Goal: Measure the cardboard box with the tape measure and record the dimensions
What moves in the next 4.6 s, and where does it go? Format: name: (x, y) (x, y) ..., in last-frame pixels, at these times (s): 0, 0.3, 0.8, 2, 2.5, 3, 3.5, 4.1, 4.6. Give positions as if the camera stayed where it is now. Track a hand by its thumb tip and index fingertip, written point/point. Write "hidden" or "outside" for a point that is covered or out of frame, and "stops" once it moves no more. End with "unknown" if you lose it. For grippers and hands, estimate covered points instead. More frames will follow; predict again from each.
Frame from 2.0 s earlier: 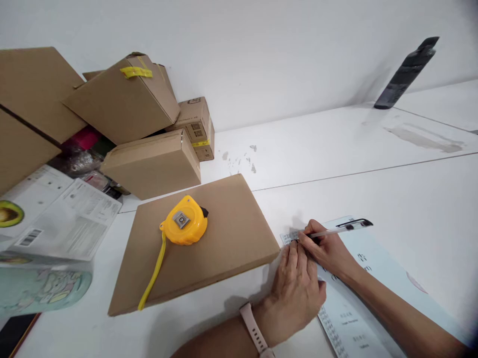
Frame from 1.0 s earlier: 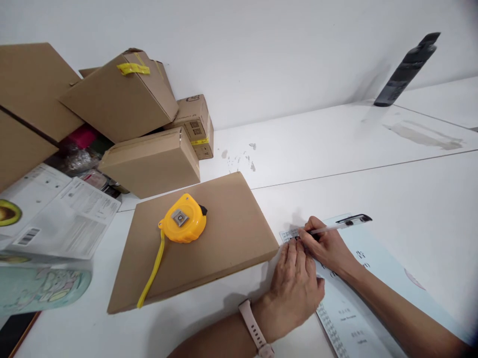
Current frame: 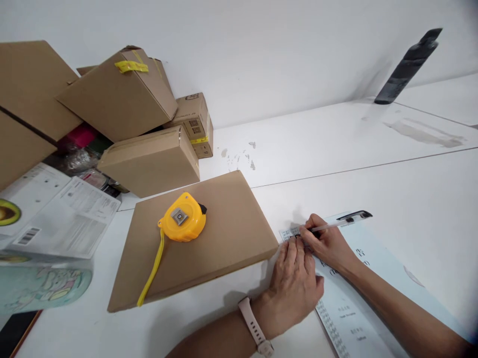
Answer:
yellow tape measure: (183, 219) (183, 219) (183, 219) (183, 219) (183, 219) (183, 219) (190, 210) (200, 235) (180, 253)
black and clear pen: (335, 223) (336, 224) (337, 223) (340, 221) (339, 222) (326, 234) (327, 255) stops
left hand: (322, 273)/(307, 246) (321, 274)/(307, 245) (323, 274)/(307, 246) (322, 273)/(307, 247) (323, 274)/(307, 248) (320, 274)/(308, 248) (221, 232)/(207, 211) outside/(183, 260) unknown
right hand: (297, 227)/(308, 235) (297, 226)/(308, 235) (298, 227)/(308, 234) (302, 226)/(311, 233) (301, 226)/(310, 233) (319, 219)/(303, 211) (318, 217)/(301, 202) (334, 197)/(311, 194) unknown

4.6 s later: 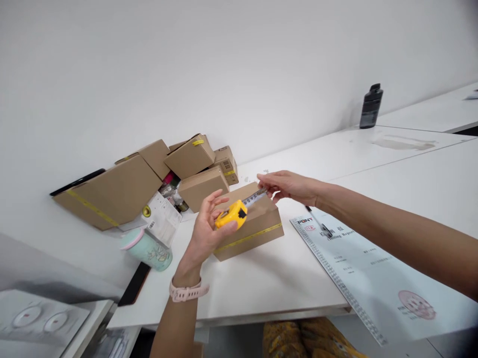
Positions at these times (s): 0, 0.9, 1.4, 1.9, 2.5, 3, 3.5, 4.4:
yellow tape measure: (232, 215) (189, 228) (192, 226) (192, 227) (260, 270) (260, 253) (269, 263) (232, 273)
left hand: (237, 220)/(220, 192) (182, 220)/(187, 216) (183, 218)/(190, 217) (185, 218)/(193, 216) (244, 264)/(249, 248) (235, 233)/(247, 236) (243, 237)/(254, 239) (213, 257)/(221, 244)
right hand: (254, 177)/(262, 188) (257, 190)/(267, 198) (255, 191)/(264, 200) (255, 191)/(266, 202) (229, 178)/(241, 186) (225, 189)/(237, 193) (226, 190)/(238, 193) (239, 169)/(243, 178)

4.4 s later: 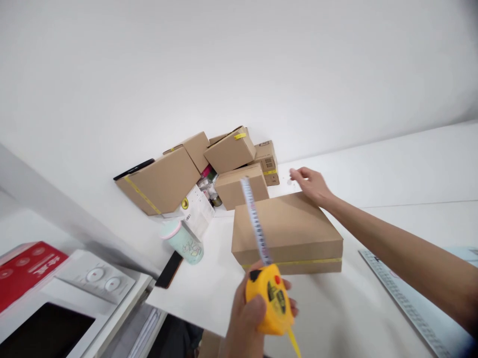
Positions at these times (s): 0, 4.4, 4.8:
yellow tape measure: (270, 298) outside (265, 239)
black and clear pen: (470, 320) (470, 320) (424, 269)
left hand: (258, 294)/(264, 267) outside/(290, 313) (272, 249)/(268, 223)
right hand: (292, 171)/(295, 182) outside/(402, 347) (404, 252)/(425, 264)

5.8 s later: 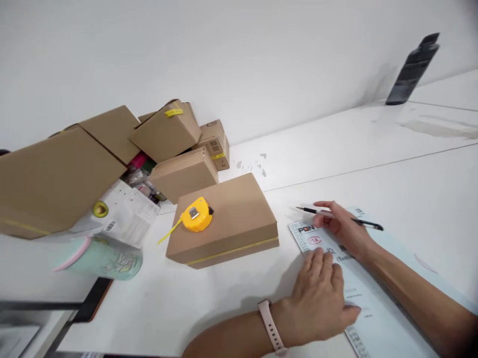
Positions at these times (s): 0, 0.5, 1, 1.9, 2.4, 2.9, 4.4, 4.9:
left hand: (369, 311)/(342, 266) (353, 292)/(326, 249) (350, 289)/(325, 249) (348, 286)/(326, 248) stops
right hand: (327, 200)/(315, 207) (307, 213)/(308, 217) (305, 217)/(314, 224) (303, 221)/(315, 230) (305, 221)/(316, 229) (306, 221)/(318, 228) stops

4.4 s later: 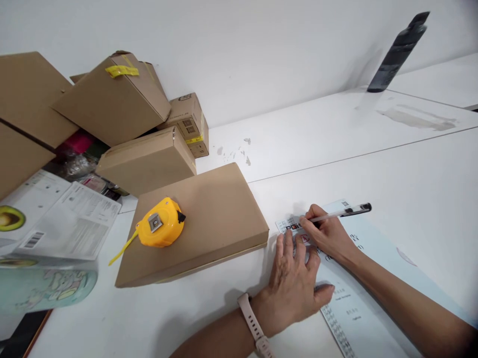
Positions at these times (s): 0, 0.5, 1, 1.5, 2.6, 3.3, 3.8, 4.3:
yellow tape measure: (161, 223) (161, 223) (161, 223) (161, 223) (164, 214) outside outside (56, 257)
black and clear pen: (335, 214) (336, 214) (336, 213) (336, 213) (309, 225) (330, 269) stops
left hand: (336, 287)/(313, 247) (337, 287)/(313, 247) (336, 287)/(312, 247) (337, 288)/(312, 248) (180, 220)/(162, 200) outside outside/(52, 299) (60, 234)/(81, 234)
right hand: (297, 218)/(309, 225) (299, 218)/(309, 225) (298, 218)/(311, 225) (299, 216)/(310, 224) (312, 207)/(299, 206) outside (308, 201)/(313, 204) (243, 181)/(251, 186)

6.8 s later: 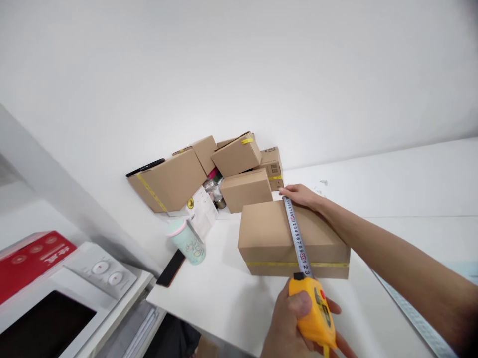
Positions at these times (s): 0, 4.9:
right hand: (279, 189)/(283, 197) (349, 256)/(315, 236)

